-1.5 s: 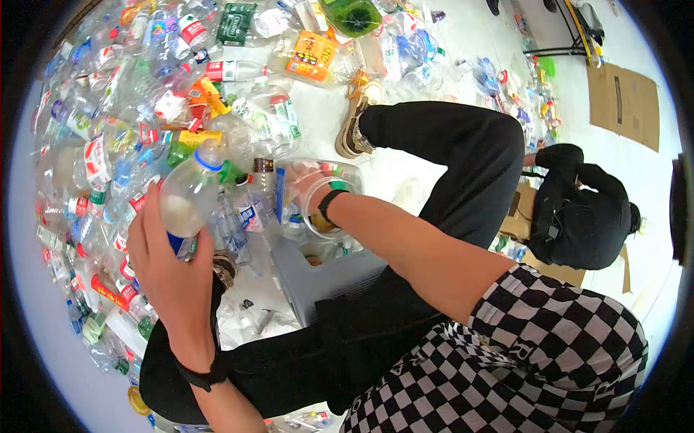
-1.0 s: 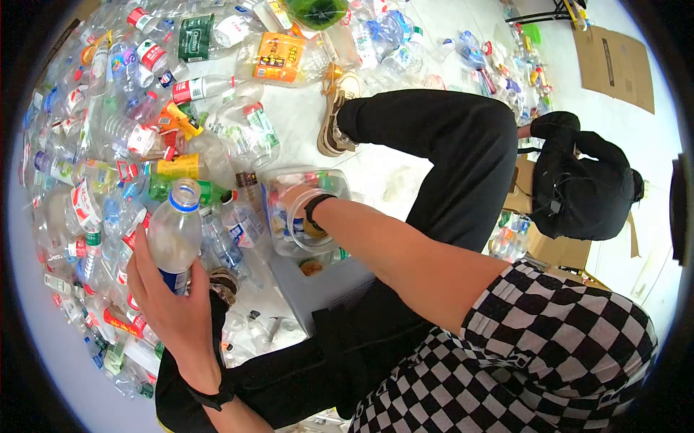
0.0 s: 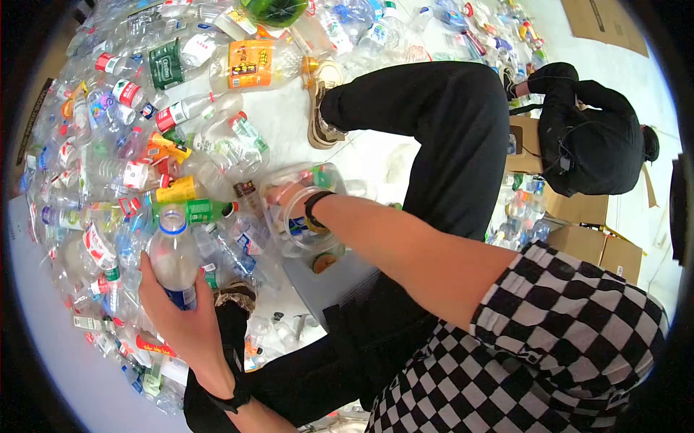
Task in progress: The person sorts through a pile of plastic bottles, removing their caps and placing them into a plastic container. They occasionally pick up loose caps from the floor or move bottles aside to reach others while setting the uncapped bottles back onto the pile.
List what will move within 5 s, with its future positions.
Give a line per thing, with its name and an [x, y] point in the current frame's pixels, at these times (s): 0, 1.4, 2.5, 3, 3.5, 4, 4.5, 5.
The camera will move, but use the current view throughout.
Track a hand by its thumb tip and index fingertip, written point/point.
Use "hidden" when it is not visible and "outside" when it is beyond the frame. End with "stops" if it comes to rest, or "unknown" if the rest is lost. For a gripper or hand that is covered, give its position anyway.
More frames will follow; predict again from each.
clear bottle with blue Pepsi label: [175, 260] [237, 215] [257, 228] [259, 240] [170, 215] [104, 191] stops
dark bottle cap: hidden [280, 268] [292, 270] [294, 255] hidden hidden hidden hidden
clear bottle with green and red label: hidden hidden hidden hidden [255, 50] [255, 50] [255, 50] [242, 40]
left hand: [191, 278]/[144, 253] [236, 307]/[200, 289] [257, 301]/[228, 267] [266, 298]/[239, 273] [183, 287]/[138, 264] [186, 271]/[136, 245] [207, 267]/[177, 248] [207, 267]/[174, 244]
right hand: [283, 214]/[275, 201] [288, 283]/[270, 243] [309, 283]/[284, 258] [306, 269]/[286, 248] [263, 225]/[240, 186] [295, 74]/[295, 72] [256, 44]/[258, 40] [220, 43]/[235, 17]

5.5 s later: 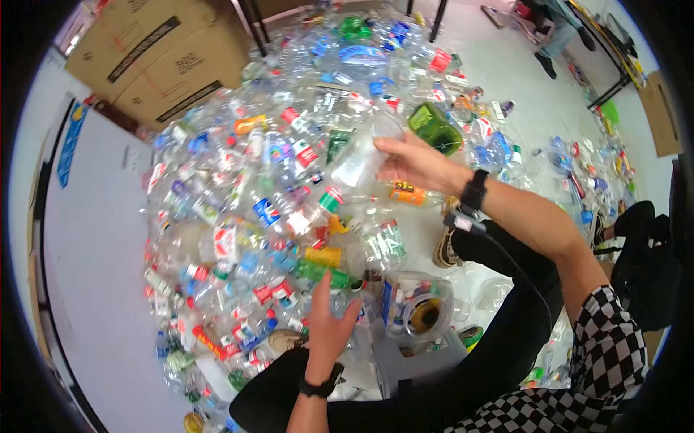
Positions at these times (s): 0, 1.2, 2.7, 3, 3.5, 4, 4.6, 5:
clear bottle with green and red label: [356, 165] [315, 278] [371, 285] [379, 290] [345, 277] [341, 292] [333, 299] [332, 297]
wide white lid: hidden hidden [454, 342] [427, 343] hidden hidden hidden hidden
clear plastic jar of caps: [418, 306] [414, 306] [419, 335] [419, 335] [419, 335] [409, 312] [415, 309] [415, 308]
left hand: [354, 305]/[326, 274] [347, 318]/[307, 297] [384, 346]/[365, 321] [388, 351]/[375, 330] [347, 335]/[327, 312] [336, 329]/[314, 303] [343, 325]/[325, 295] [342, 323]/[323, 293]
right hand: [378, 140]/[366, 139] [406, 312]/[403, 305] [456, 357]/[466, 335] [432, 359]/[435, 334] [426, 329]/[426, 323] [409, 309]/[396, 291] [403, 308]/[400, 293] [404, 308]/[406, 299]

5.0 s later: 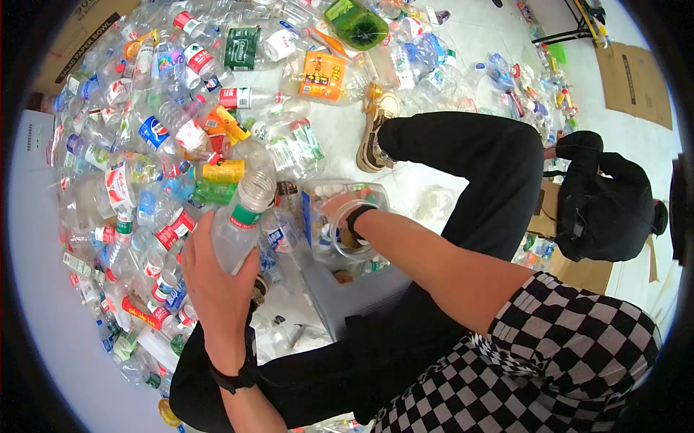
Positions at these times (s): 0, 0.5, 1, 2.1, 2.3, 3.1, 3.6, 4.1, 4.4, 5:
clear bottle with green and red label: [241, 222] [250, 228] [253, 234] [251, 214] [253, 216] [257, 220] [253, 216] [256, 220] stops
left hand: [246, 253]/[209, 213] [253, 260]/[217, 221] [258, 262]/[223, 227] [255, 248]/[222, 207] [254, 249]/[225, 210] [260, 250]/[231, 215] [257, 248]/[225, 211] [259, 250]/[228, 212] stops
right hand: [331, 223]/[331, 213] [325, 230]/[326, 221] [314, 219]/[323, 208] [321, 207]/[327, 209] [326, 210]/[338, 210] [340, 218]/[341, 206] [355, 228]/[358, 226] [351, 233]/[351, 232] [355, 233]/[361, 235] [347, 236]/[347, 236]

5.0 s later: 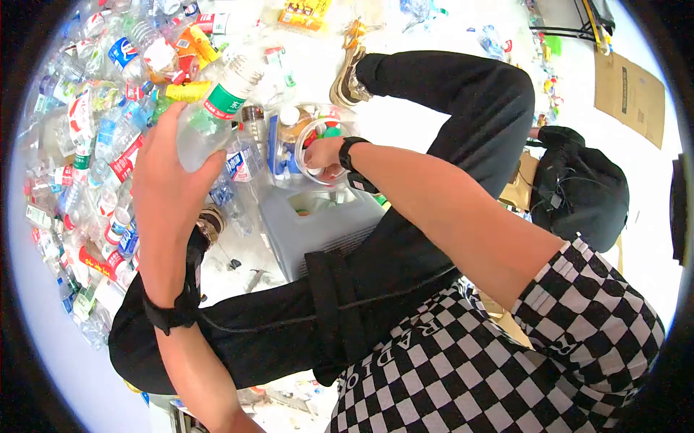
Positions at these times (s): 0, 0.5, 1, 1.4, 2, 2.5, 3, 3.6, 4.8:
clear bottle with green and red label: [217, 113] [220, 125] [231, 122] [236, 149] [255, 151] [267, 155] [274, 159] [283, 178] hidden
white bottle cap: hidden [315, 150] [369, 67] [337, 98] [347, 105] [356, 122] [357, 127] [356, 155] hidden
left hand: [213, 151]/[183, 105] [215, 159]/[183, 107] [218, 162]/[173, 99] [224, 181]/[178, 112] [236, 185]/[201, 114] [242, 188]/[222, 119] [250, 192]/[224, 122] [267, 205]/[244, 146] [190, 183]/[171, 145]
right hand: [312, 167]/[312, 169] [317, 164]/[296, 146] [366, 118]/[347, 32] [341, 150]/[301, 63] [345, 143]/[355, 84] [355, 154]/[338, 77] [364, 165]/[341, 87] [363, 184]/[346, 136] [367, 16]/outside

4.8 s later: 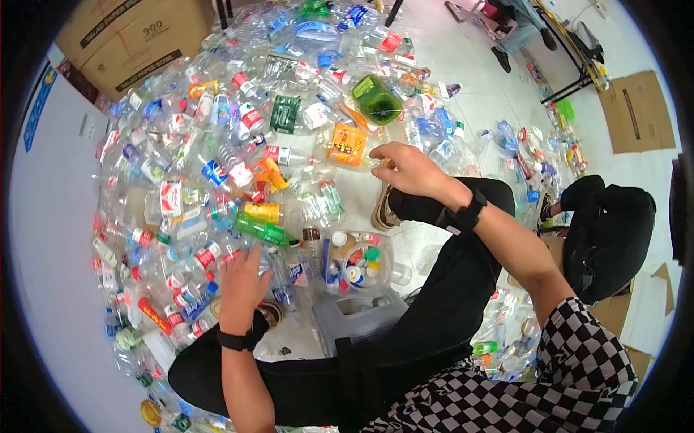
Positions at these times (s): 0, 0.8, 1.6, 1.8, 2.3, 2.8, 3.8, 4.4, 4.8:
large frosted bottle with white label: [396, 132] [396, 132] [393, 138] [386, 136] [306, 176] [254, 233] [215, 225] [241, 222] [262, 216]
left hand: [267, 274]/[256, 247] [282, 276]/[273, 249] [282, 269]/[277, 261] [279, 270]/[273, 255] [291, 236]/[265, 202] [279, 264]/[247, 230] [242, 251]/[209, 232] [263, 249]/[227, 226] [281, 251]/[243, 218]
right hand: [376, 172]/[374, 156] [380, 152]/[384, 153] [380, 153]/[400, 151] [374, 148]/[387, 153] [339, 219]/[322, 204] [342, 245]/[336, 231] [350, 263]/[346, 258] [360, 278]/[343, 275] [369, 283]/[350, 273]

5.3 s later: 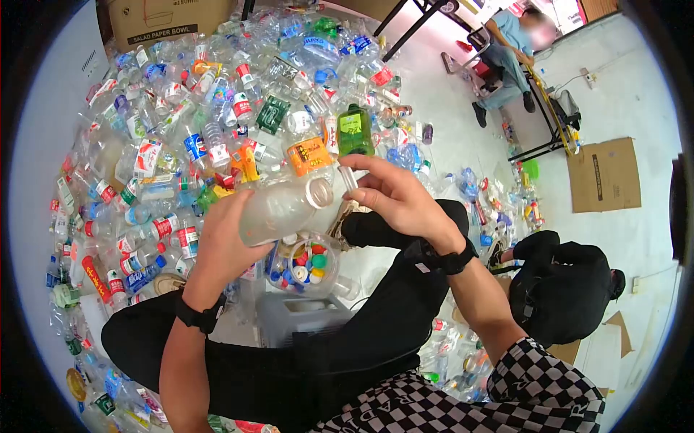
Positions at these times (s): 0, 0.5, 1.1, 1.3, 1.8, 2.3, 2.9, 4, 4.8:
large frosted bottle with white label: [282, 211] [281, 215] [284, 219] [285, 220] [289, 225] [286, 229] [251, 208] hidden hidden
translucent bottle cap: [348, 178] [329, 196] [332, 203] [335, 204] [336, 215] [327, 220] [286, 209] hidden hidden
green soda bottle with yellow cap: [400, 222] [400, 222] [400, 222] [400, 222] [400, 222] [400, 222] [400, 222] [400, 222] [393, 253]
left hand: [265, 239]/[248, 189] [263, 243]/[251, 195] [261, 244]/[252, 199] [261, 246]/[254, 199] [267, 250]/[261, 202] [264, 257]/[259, 216] [230, 237]/[227, 186] [231, 231]/[211, 209] [229, 248]/[214, 223]
right hand: [354, 193]/[341, 166] [336, 210]/[319, 180] [334, 222]/[331, 183] [335, 223]/[336, 194] [338, 228]/[326, 195] [326, 236]/[323, 212] [321, 228]/[328, 192] [407, 278]/[406, 279] [373, 265]/[375, 260]

